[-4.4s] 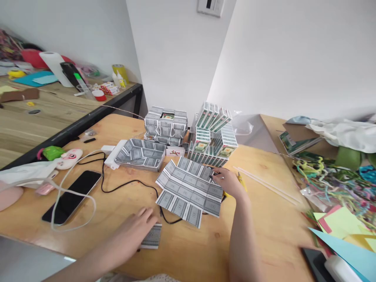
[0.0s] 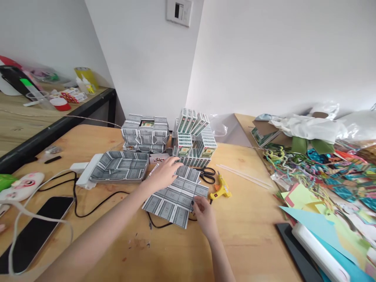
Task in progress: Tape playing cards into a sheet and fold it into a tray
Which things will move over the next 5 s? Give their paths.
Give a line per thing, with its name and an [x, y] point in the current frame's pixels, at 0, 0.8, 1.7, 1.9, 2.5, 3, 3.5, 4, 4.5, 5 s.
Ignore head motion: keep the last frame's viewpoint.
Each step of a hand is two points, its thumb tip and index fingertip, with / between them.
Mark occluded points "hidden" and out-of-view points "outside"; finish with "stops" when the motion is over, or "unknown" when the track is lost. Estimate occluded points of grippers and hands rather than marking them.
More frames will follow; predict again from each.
taped sheet of playing cards: [175, 196] [171, 209] [173, 212] [173, 212] [175, 212] [172, 211] stops
small cut card piece: hidden [194, 180] [194, 180] [196, 181] [191, 178] [119, 154] hidden hidden hidden hidden
left hand: [175, 174]/[182, 166] [183, 172]/[178, 176] [186, 174]/[188, 176] [192, 182]/[192, 183] [186, 178]/[191, 175] [124, 158]/[126, 146] [152, 161]/[156, 159] [154, 161]/[156, 159] [154, 155]/[156, 158] [155, 155]/[157, 158]
right hand: [193, 202]/[194, 201] [190, 192]/[191, 188] stops

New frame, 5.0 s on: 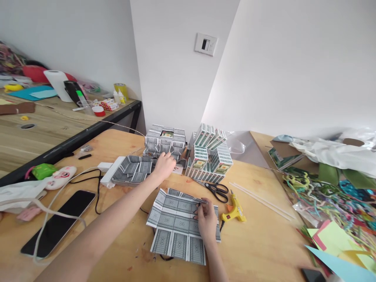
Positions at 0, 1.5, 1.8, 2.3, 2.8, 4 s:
joker playing card: [177, 168] hidden [213, 193] [210, 195] stops
left hand: [172, 164]/[173, 167] [199, 195]/[200, 190] [200, 193]/[199, 188] [202, 193]/[199, 187] [201, 192]/[199, 186] [198, 189]/[201, 186]

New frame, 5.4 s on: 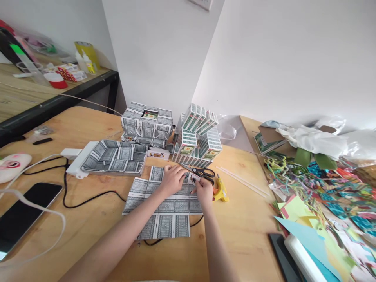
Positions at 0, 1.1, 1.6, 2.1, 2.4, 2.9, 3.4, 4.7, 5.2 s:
taped sheet of playing cards: [165, 206] [164, 205] [166, 206] [164, 205] [164, 205] [164, 205] [164, 206] [172, 211] [171, 212]
joker playing card: [194, 179] [187, 183] [188, 180] [188, 179] [187, 178] [188, 181] [187, 181] hidden hidden
right hand: [196, 181]/[192, 180] [185, 193]/[182, 182] [189, 180]/[188, 181] [191, 182]/[190, 181] [190, 180]/[190, 181] [191, 182]/[189, 182] [191, 185]/[194, 178] [182, 173]/[177, 170] [185, 172]/[181, 170]

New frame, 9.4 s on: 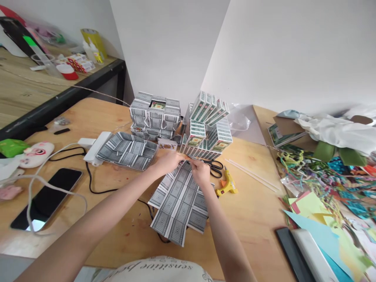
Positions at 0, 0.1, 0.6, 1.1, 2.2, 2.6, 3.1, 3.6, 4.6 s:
taped sheet of playing cards: [178, 202] [177, 202] [177, 197] [179, 201] [180, 208] [180, 210] [179, 208] [179, 209] [177, 211]
right hand: [192, 163]/[187, 161] [192, 162]/[188, 160] [195, 160]/[191, 158] [195, 161]/[191, 159] [194, 166]/[188, 165] [194, 168]/[188, 166] [193, 168]/[186, 166] [192, 169]/[185, 167] [190, 171]/[185, 168]

